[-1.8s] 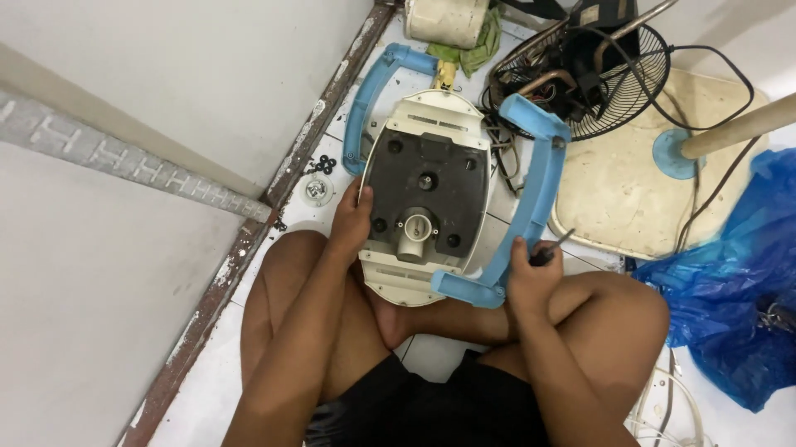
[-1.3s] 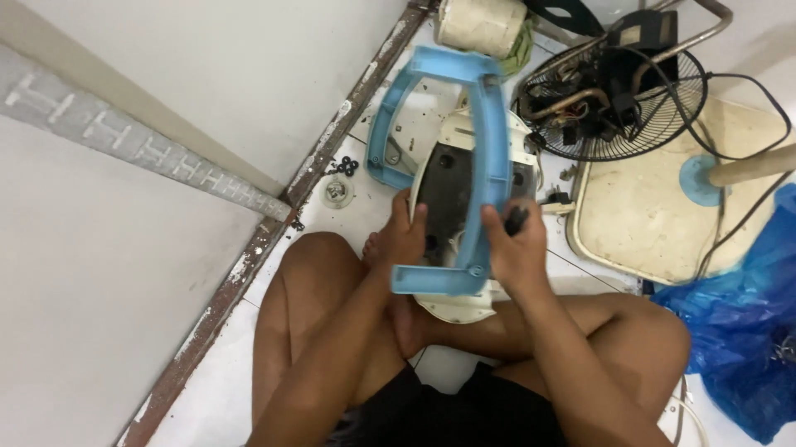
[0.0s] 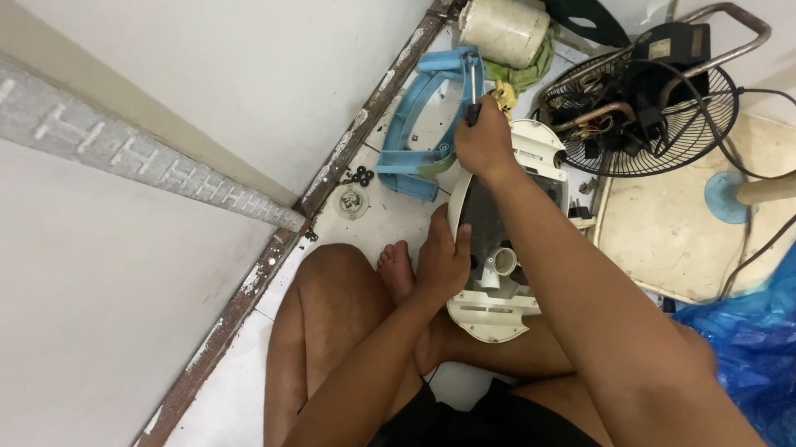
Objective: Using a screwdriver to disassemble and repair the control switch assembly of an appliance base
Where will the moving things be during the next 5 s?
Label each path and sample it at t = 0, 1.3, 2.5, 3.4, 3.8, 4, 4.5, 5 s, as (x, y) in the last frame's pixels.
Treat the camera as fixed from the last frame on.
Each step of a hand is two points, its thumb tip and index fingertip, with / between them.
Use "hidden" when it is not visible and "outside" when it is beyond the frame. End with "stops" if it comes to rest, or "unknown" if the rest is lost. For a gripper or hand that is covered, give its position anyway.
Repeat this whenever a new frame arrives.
cream appliance base with black plate: (495, 223) (507, 226) (507, 219) (514, 220) (516, 221) (512, 223) (517, 220) (496, 221)
blue curved plastic frame: (468, 99) (473, 120) stops
black-handled screwdriver: (474, 102) (621, 213) (558, 196) (568, 213) (568, 213) (569, 213) (578, 208) (569, 199)
left hand: (465, 223)/(450, 205) (458, 227)/(446, 205) (461, 221)/(445, 199) (466, 227)/(450, 199) (473, 227)/(452, 201) (471, 228)/(449, 202) (471, 226)/(454, 201) (440, 225)/(431, 205)
right hand: (462, 120)/(469, 114) (618, 210)/(629, 219) (546, 193)/(553, 191) (569, 214)/(561, 208) (567, 215)/(563, 210) (569, 211)/(561, 209) (579, 208)/(571, 208) (561, 207)/(559, 200)

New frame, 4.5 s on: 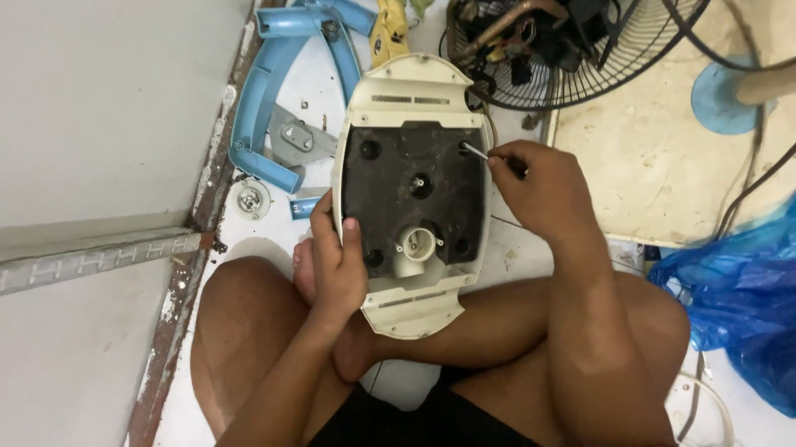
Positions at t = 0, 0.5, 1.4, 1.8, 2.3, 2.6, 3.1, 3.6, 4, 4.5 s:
black-handled screwdriver: (500, 160) (491, 148) (466, 153) (473, 147) (473, 146) (474, 146) (470, 149) (467, 156) (466, 157) (471, 147)
left hand: (347, 223)/(331, 190) (331, 219)/(323, 194) (349, 218)/(331, 186) (348, 217)/(331, 184) (348, 215)/(330, 183) stops
right hand: (497, 162)/(495, 159) (482, 161)/(480, 151) (467, 169)/(474, 152) (469, 155)/(472, 153) (470, 153)/(474, 152) (469, 155)/(472, 154) (469, 161)/(473, 156) (471, 176)/(469, 152) (469, 175)/(469, 151) (468, 163)/(472, 153)

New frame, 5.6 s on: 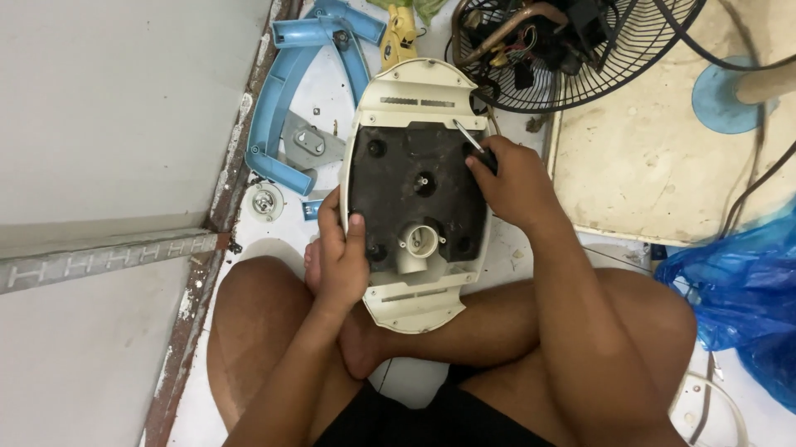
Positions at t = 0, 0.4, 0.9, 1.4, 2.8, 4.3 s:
cream appliance base with black plate: (417, 195) (412, 196) (402, 197) (424, 194) (390, 182) (387, 182)
black-handled screwdriver: (480, 149) (480, 147) (481, 148) (490, 136) (415, 203) (398, 218)
left hand: (357, 219)/(340, 190) (344, 216)/(333, 188) (329, 214)/(328, 190) (370, 210)/(350, 178) (402, 216)/(399, 190) (361, 199)/(363, 197)
right hand: (477, 161)/(479, 155) (471, 162)/(474, 152) (464, 164)/(468, 152) (470, 146)/(474, 140) (403, 206)/(404, 221) (401, 229)/(380, 199)

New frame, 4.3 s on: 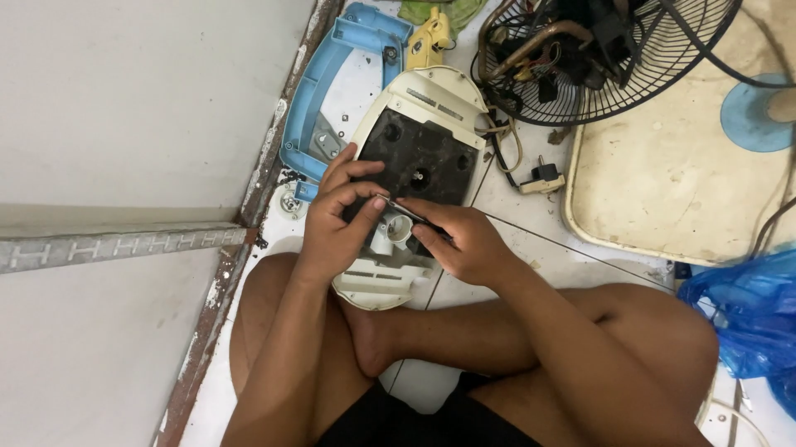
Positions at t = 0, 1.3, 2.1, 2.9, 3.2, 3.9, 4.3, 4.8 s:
cream appliance base with black plate: (410, 184) (409, 185) (416, 185) (419, 182) (421, 183) (424, 185) stops
black-handled screwdriver: (419, 220) (422, 218) (494, 180) (473, 173) (484, 172) (498, 164) stops
left hand: (384, 200)/(386, 198) (395, 200)/(395, 200) (388, 194)/(389, 181) (392, 198)/(396, 188) (392, 199)/(396, 189) (387, 201)/(393, 196) stops
right hand: (422, 230)/(403, 200) (424, 233)/(406, 192) (490, 187)/(474, 166) (479, 175)/(465, 161) (484, 187)/(486, 165) (503, 171)/(496, 165) (501, 171)/(495, 167) (504, 172)/(504, 156)

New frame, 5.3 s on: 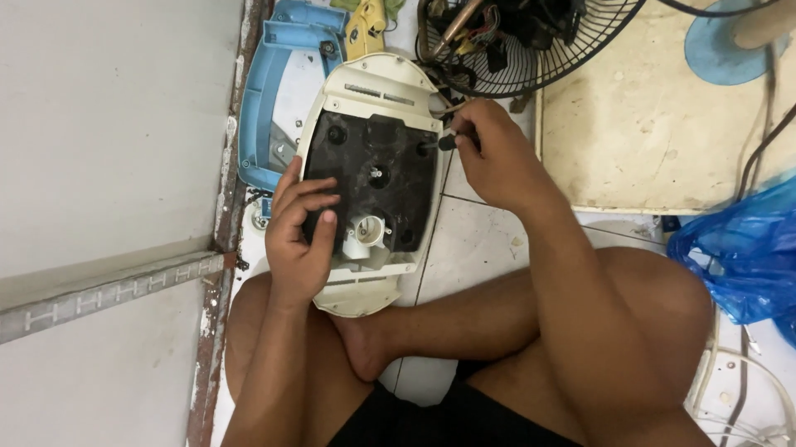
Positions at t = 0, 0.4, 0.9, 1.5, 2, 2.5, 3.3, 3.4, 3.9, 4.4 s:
black-handled screwdriver: (448, 143) (449, 142) (450, 144) (444, 144) (442, 145) (452, 140) (450, 141) (449, 141) (444, 157) (378, 227)
left hand: (333, 211)/(340, 205) (332, 210)/(339, 204) (332, 209)/(339, 203) (331, 208)/(337, 202) (335, 181)/(294, 154) (346, 170)/(296, 133) (345, 170)/(298, 129) (343, 168)/(297, 128) (331, 162)/(293, 125) (304, 158)/(296, 126)
right hand: (459, 134)/(456, 125) (460, 142)/(453, 122) (446, 154)/(449, 119) (445, 148)/(450, 142) (446, 152)/(443, 144) (450, 144)/(449, 141) (447, 140)/(451, 134) (446, 138)/(451, 133) (451, 162)/(449, 152) (386, 240)/(367, 222)

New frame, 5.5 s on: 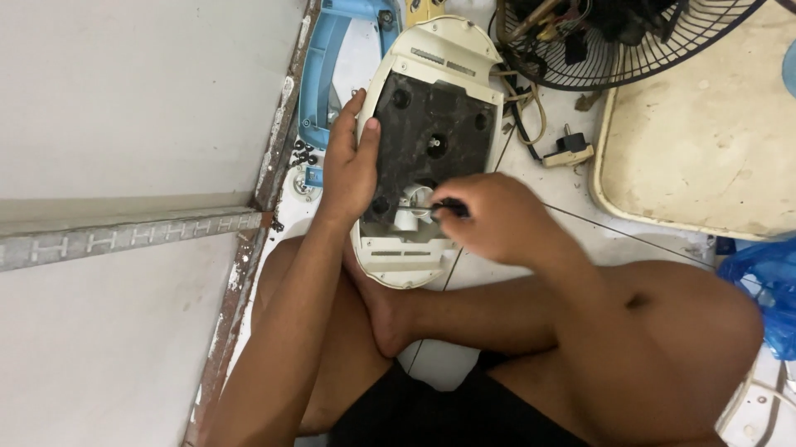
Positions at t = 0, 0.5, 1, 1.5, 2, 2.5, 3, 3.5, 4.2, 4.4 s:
black-handled screwdriver: (440, 206) (451, 200) (448, 203) (453, 201) (450, 202) (449, 195) (455, 189) (445, 191) (442, 194) (444, 209)
right hand: (443, 220)/(432, 207) (453, 209)/(450, 201) (454, 215)/(444, 202) (460, 212)/(450, 200) (457, 215)/(448, 200) (452, 211)/(445, 186) (457, 185)/(451, 172) (438, 187)/(449, 183) (455, 206)/(442, 180) (452, 214)/(468, 226)

